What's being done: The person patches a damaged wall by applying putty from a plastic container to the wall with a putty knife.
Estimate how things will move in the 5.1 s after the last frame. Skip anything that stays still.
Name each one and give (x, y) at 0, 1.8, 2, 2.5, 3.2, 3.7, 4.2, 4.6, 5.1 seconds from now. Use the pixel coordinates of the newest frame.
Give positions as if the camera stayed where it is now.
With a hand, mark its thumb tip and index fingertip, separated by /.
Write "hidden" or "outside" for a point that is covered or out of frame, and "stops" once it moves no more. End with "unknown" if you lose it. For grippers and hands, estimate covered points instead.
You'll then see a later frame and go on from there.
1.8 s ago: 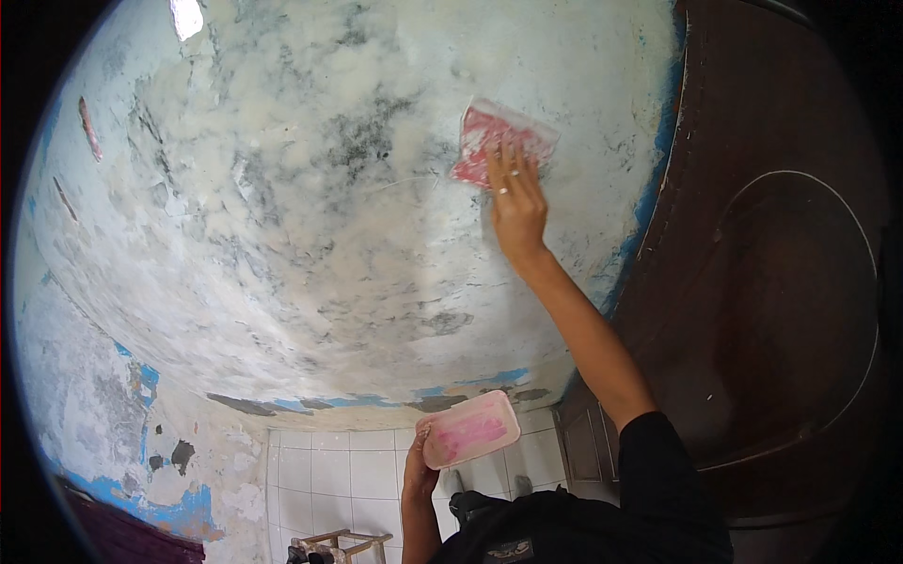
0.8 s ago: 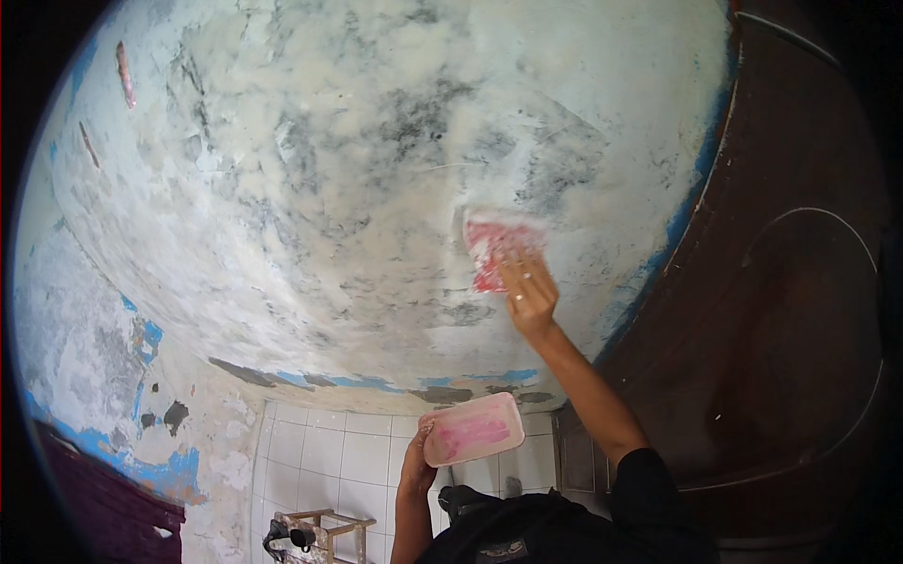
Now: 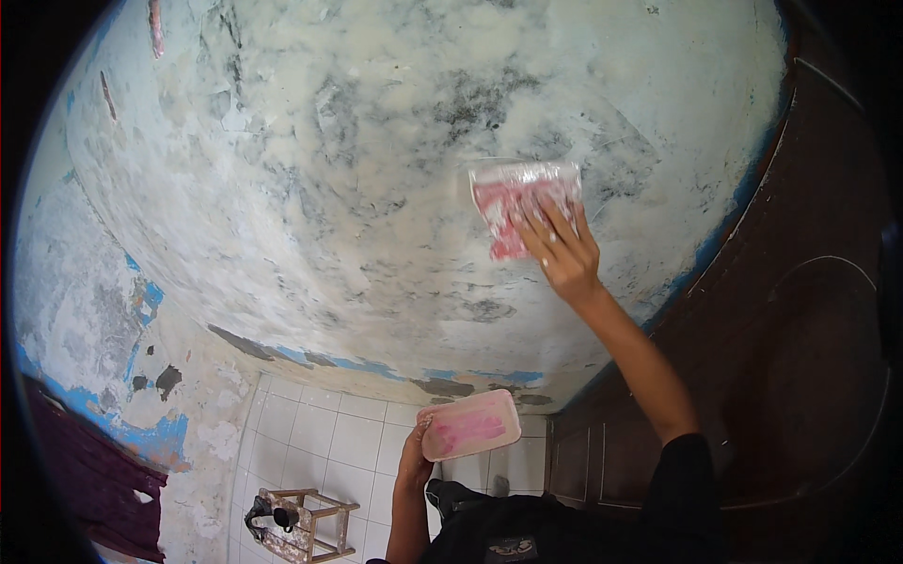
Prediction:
red putty knife: (522, 206) (625, 179) (639, 136) (584, 265) (539, 258) (532, 342) (565, 368) (530, 414) (513, 441)
pink plastic putty container: (470, 424) (464, 433) (475, 432) (476, 439) (488, 432) (468, 430) (496, 422) (498, 421) (511, 429)
left hand: (427, 420)/(440, 411) (421, 426)/(436, 419) (430, 423)/(443, 417) (434, 430)/(448, 423) (444, 421)/(457, 415) (427, 424)/(440, 416) (455, 414)/(463, 407) (465, 413)/(465, 402) (469, 418)/(470, 403)
right hand: (536, 235)/(520, 216) (647, 199)/(649, 189) (664, 173)/(663, 158) (584, 288)/(578, 274) (541, 286)/(537, 273) (545, 363)/(534, 349) (578, 391)/(576, 374) (541, 432)/(529, 425) (512, 460)/(509, 437)

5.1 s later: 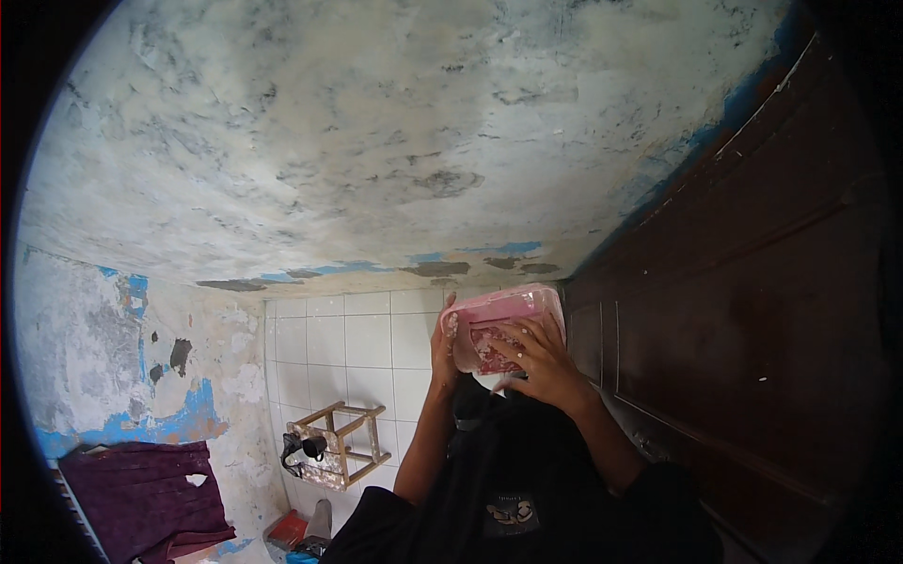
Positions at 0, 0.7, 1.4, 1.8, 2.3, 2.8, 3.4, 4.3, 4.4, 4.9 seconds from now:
red putty knife: (504, 345) (504, 349) (501, 310) (524, 341) (534, 342) (535, 333) (536, 320) (531, 326) (531, 327) (524, 310)
pink plastic putty container: (502, 327) (506, 337) (513, 332) (517, 327) (523, 321) (523, 314) (525, 309) (515, 316) stops
left hand: (451, 320)/(454, 296) (474, 343)/(441, 300) (496, 330)/(512, 312) (518, 359)/(540, 342) (519, 355)/(542, 341) (526, 343)/(543, 330) (529, 333)/(547, 314) (528, 348)/(548, 329) (528, 347)/(544, 327) (519, 333)/(538, 314)
right hand: (506, 369)/(498, 342) (541, 326)/(549, 296) (571, 317)/(555, 298) (588, 310)/(557, 295) (591, 305)/(565, 288) (593, 302)/(566, 284) (595, 296)/(568, 278) (588, 290)/(553, 279) stops

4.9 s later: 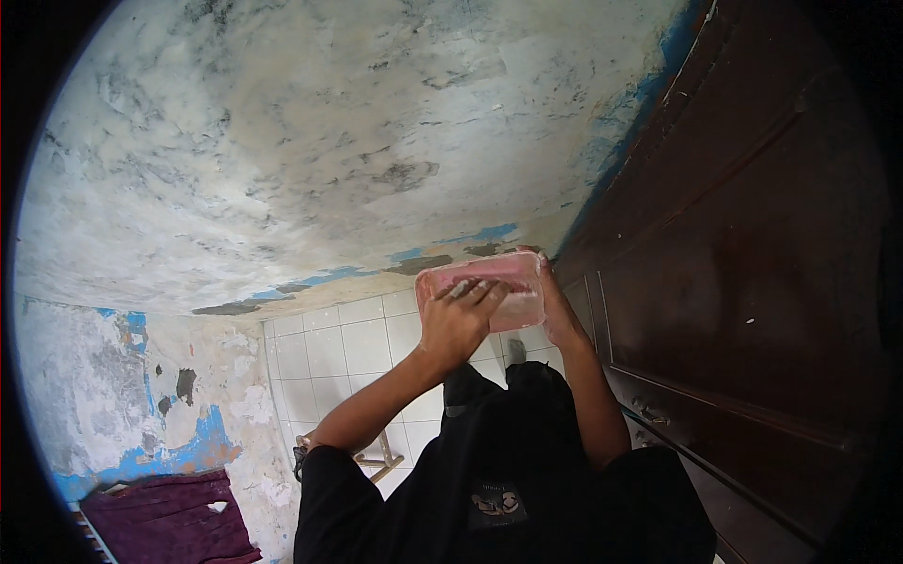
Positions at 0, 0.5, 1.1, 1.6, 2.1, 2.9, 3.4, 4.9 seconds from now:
red putty knife: (488, 286) (480, 292) (468, 302) (453, 281) (421, 245) (448, 207) (431, 209) (423, 226)
pink plastic putty container: (483, 293) (480, 288) (472, 302) (503, 289) (542, 286) (563, 287) (559, 302) (553, 295)
left hand: (487, 310)/(503, 288) (465, 310)/(481, 294) (450, 314)/(456, 301) (432, 290)/(438, 276) (418, 247)/(414, 241) (461, 215)/(453, 206) (433, 208)/(431, 205) (435, 231)/(428, 224)
right hand: (545, 258)/(516, 251) (544, 257)/(518, 248) (528, 269)/(507, 264) (548, 271)/(527, 262) (599, 287)/(579, 272) (613, 290)/(595, 276) (606, 301)/(587, 289) (600, 293)/(582, 282)

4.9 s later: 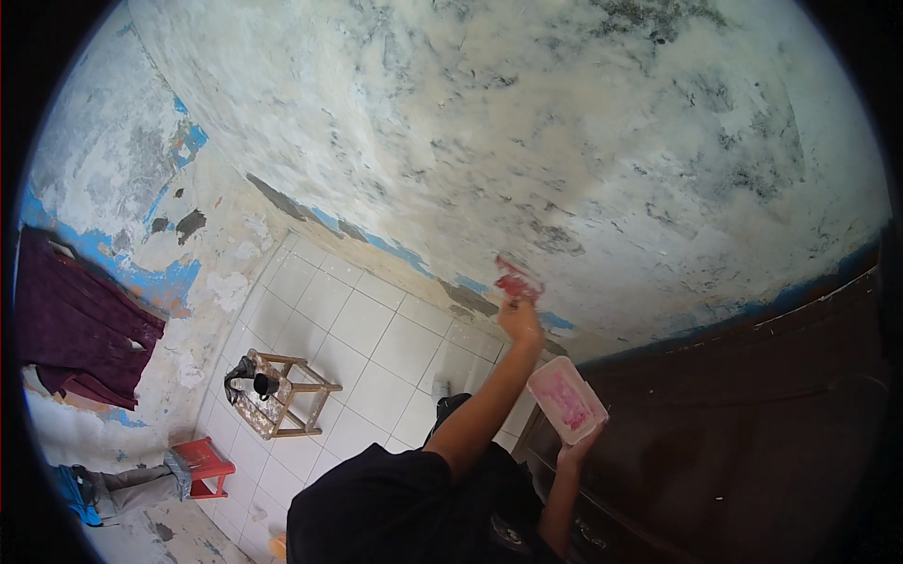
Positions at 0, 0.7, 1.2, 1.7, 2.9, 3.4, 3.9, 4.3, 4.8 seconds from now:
red putty knife: (518, 279) (467, 277) (541, 270) (614, 279) (464, 264) (518, 307) (529, 301) (558, 290) (536, 291)
pink plastic putty container: (567, 400) (569, 400) (570, 400) (570, 402) (531, 398) (561, 416) (546, 431) (553, 441) (536, 427)
left hand: (525, 290)/(523, 281) (481, 274)/(480, 269) (548, 285)/(548, 277) (613, 303)/(611, 292) (510, 282)/(506, 274) (524, 310)/(522, 302) (532, 310)/(525, 298) (562, 297)/(559, 289) (535, 290)/(530, 283)

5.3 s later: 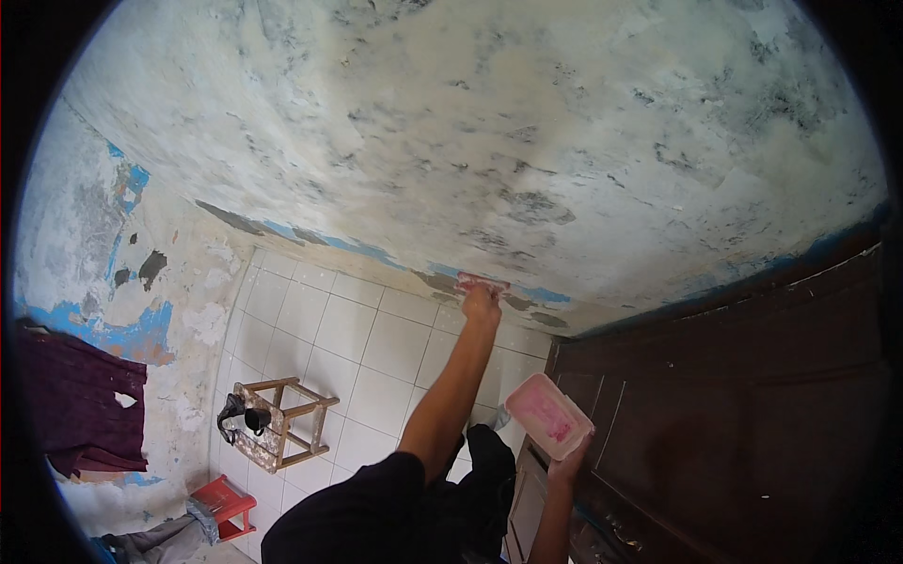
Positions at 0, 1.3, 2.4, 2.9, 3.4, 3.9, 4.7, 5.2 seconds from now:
red putty knife: (483, 286) (487, 269) (524, 287) (561, 294) (503, 266) (529, 315) (538, 394) (557, 409)
pink plastic putty container: (549, 416) (563, 426) (564, 439) (564, 442) (564, 436) (549, 418) (530, 395) (534, 395)
left hand: (506, 287)/(502, 275) (498, 273)/(493, 261) (527, 300)/(525, 289) (568, 310)/(560, 294) (506, 265)/(509, 264) (523, 332)/(524, 323) (516, 396)/(542, 389) (538, 413)/(560, 406)
right hand: (603, 439)/(589, 422) (607, 446)/(594, 427) (606, 456)/(592, 437) (605, 460)/(591, 442) (604, 453)/(589, 435) (595, 433)/(583, 415) (587, 400)/(577, 379) (595, 399)/(582, 379)

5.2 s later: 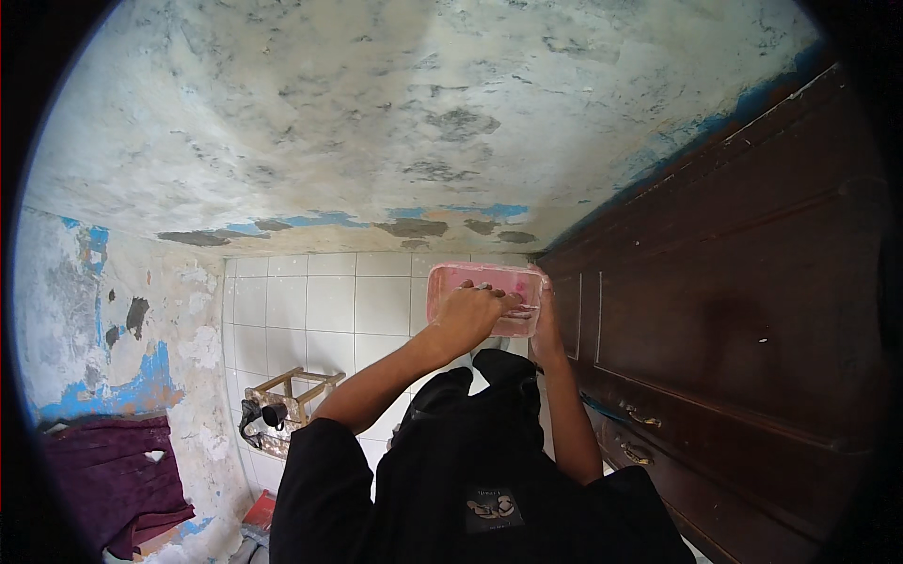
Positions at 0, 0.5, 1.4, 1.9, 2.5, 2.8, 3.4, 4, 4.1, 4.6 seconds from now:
red putty knife: (511, 303) (507, 315) (500, 315) (503, 323) (443, 253) (428, 223) (428, 198) (426, 188) (435, 187) (453, 197)
pink plastic putty container: (487, 299) (488, 303) (485, 311) (489, 308) (525, 309) (543, 303) (573, 254) (569, 235) (570, 237) (557, 243)
left hand: (494, 312)/(513, 299) (486, 313)/(510, 306) (475, 312)/(502, 301) (480, 319)/(508, 309) (435, 261)/(435, 248) (426, 229)/(422, 221) (432, 201)/(427, 197) (441, 185)/(430, 176) (450, 183)/(440, 173) (459, 209)/(455, 200)
right hand: (546, 284)/(528, 270) (545, 281)/(523, 274) (543, 287)/(526, 279) (547, 284)/(523, 283) (576, 296)/(551, 290) (597, 292)/(572, 286) (627, 245)/(600, 237) (623, 229)/(600, 221) (622, 230)/(599, 223) (610, 228)/(586, 224)

